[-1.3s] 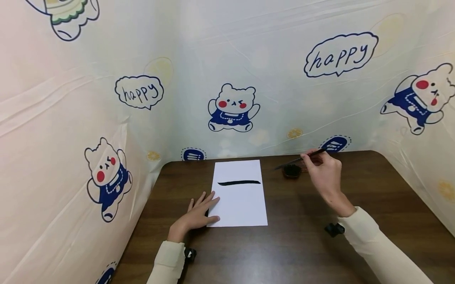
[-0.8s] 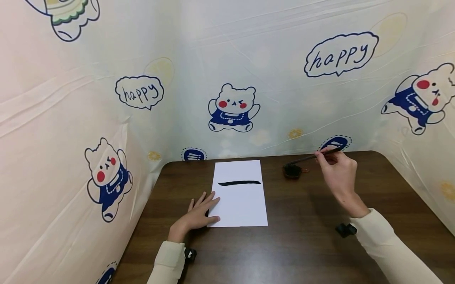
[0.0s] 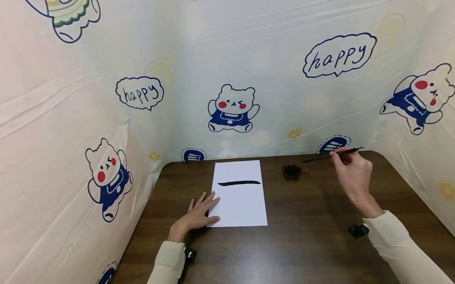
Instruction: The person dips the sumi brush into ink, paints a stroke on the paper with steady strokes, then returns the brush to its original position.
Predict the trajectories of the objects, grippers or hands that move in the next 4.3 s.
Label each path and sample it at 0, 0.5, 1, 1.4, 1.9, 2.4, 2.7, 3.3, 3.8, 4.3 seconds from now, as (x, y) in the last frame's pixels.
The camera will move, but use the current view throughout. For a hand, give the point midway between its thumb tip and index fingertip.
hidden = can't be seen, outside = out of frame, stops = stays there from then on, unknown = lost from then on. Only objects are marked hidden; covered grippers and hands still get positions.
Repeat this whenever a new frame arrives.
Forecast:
dark-handled sumi brush: (333, 155) (333, 155) (325, 159) (319, 167) (312, 171) (308, 177) (306, 181) (305, 187) stops
right hand: (328, 151) (327, 153) (317, 160) (310, 167) (307, 175) (302, 184) (300, 188) (300, 196) (302, 196) (302, 200)

